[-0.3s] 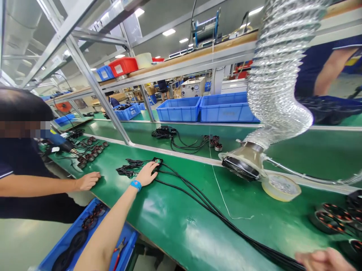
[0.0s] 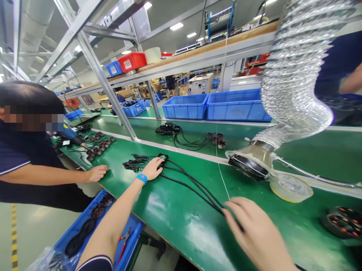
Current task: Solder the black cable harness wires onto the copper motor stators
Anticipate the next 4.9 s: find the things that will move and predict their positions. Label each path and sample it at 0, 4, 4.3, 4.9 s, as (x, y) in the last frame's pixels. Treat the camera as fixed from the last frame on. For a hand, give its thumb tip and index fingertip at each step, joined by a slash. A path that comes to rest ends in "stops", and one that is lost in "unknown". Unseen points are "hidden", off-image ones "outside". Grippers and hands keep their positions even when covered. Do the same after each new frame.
black cable harness bundle with circuit modules: (204, 196) (212, 185) stops
black cable harness bundle with circuit modules: hidden (144, 187) (191, 209) (200, 214)
left hand: (162, 168)/(165, 161) (97, 140)/(116, 152) (183, 187)/(195, 201) (156, 202)/(160, 204)
right hand: (216, 205)/(214, 198) (165, 210)/(173, 228) unknown

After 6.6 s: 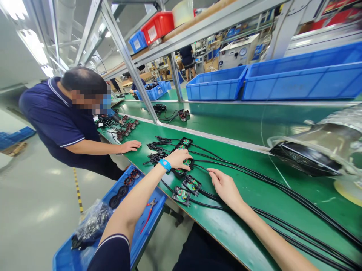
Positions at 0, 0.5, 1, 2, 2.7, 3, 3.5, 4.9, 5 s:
black cable harness bundle with circuit modules: (235, 205) (234, 205) (236, 203) (247, 209) (239, 215) (240, 206) (232, 192) (221, 196) (218, 193)
left hand: (190, 170)/(192, 159) (180, 172)/(185, 164) (182, 173)/(179, 168) (196, 187)/(197, 166) (177, 180)/(185, 173) (181, 171)/(177, 171) (180, 168)/(170, 165) (151, 168)/(153, 165) (150, 162)/(152, 160)
right hand: (211, 172)/(206, 171) (200, 187)/(205, 189) (206, 175)/(208, 179) (235, 201)/(244, 212) (210, 197)/(208, 196) (207, 182)/(209, 190) (200, 174)/(207, 183) (197, 187)/(200, 190) (194, 183)/(197, 185)

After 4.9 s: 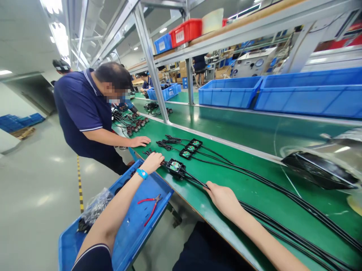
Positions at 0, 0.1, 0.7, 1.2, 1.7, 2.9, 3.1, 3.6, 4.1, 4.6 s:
black cable harness bundle with circuit modules: (252, 176) (252, 176) (252, 176) (252, 176) (252, 176) (251, 174) (250, 174) (241, 169) (224, 161) (228, 161)
black cable harness bundle with circuit modules: (229, 199) (226, 196) (230, 193) (230, 192) (229, 194) (227, 191) stops
left hand: (161, 164)/(163, 162) (160, 159)/(162, 157) (167, 157)/(171, 146) (179, 167)/(187, 151) (179, 163)/(186, 155) (188, 141)/(187, 139) (187, 143)/(187, 140) (182, 140)/(182, 137) (182, 142)/(182, 139) (177, 145)/(178, 142)
right hand: (206, 188)/(209, 191) (203, 183)/(206, 186) (207, 176)/(212, 180) (209, 176)/(209, 179) (210, 178)/(209, 180) (232, 161)/(230, 160) (236, 164)/(235, 165) (233, 163)/(233, 165) (224, 157)/(224, 158) (223, 154)/(223, 156)

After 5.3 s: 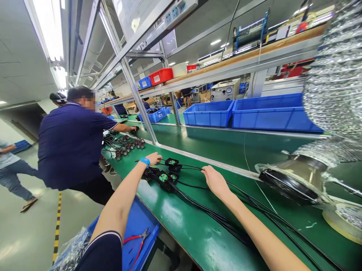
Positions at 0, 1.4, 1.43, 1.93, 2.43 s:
black cable harness bundle with circuit modules: (212, 181) (212, 196) (212, 195) (212, 189) (215, 196)
black cable harness bundle with circuit modules: (209, 212) (206, 194) (206, 193) (207, 185) (222, 200)
left hand: (161, 163)/(161, 160) (156, 173)/(161, 164) (156, 173)/(161, 163) (159, 164)/(162, 156) (159, 164)/(162, 158)
right hand: (203, 171)/(202, 172) (213, 198)/(212, 199) (212, 197)/(212, 198) (219, 192)/(216, 194) (295, 258)/(300, 259)

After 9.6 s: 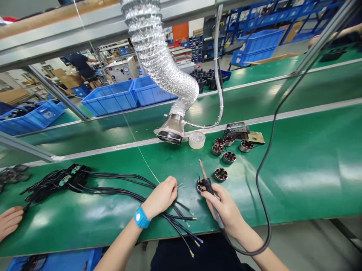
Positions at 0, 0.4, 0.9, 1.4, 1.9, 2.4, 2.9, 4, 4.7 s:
soldering iron: (209, 189) (212, 187) (205, 182) (203, 182) (204, 181) (205, 182) (203, 185) (195, 181) (198, 182)
copper motor stator: (202, 186) (203, 188) (197, 186) (197, 187) (197, 186) (196, 186) (194, 186) (186, 187) (186, 185)
solder wire strand: (144, 158) (158, 151) (157, 151) (157, 147) (158, 144) (154, 144) (150, 153) (164, 144) (164, 146)
left hand: (174, 187)/(177, 190) (197, 179)/(194, 181) (199, 189)/(193, 196) (189, 179)/(185, 187) (191, 176)/(188, 188) (188, 180)/(187, 186) (173, 207)/(168, 206) (179, 187)/(183, 185) (181, 189)/(183, 192)
right hand: (209, 196)/(201, 192) (201, 190)/(202, 182) (199, 193)/(197, 185) (198, 194)/(197, 187) (200, 194)/(197, 186) (199, 192)/(197, 184) (192, 190)/(194, 181) (188, 190)/(187, 181) (187, 190)/(189, 189)

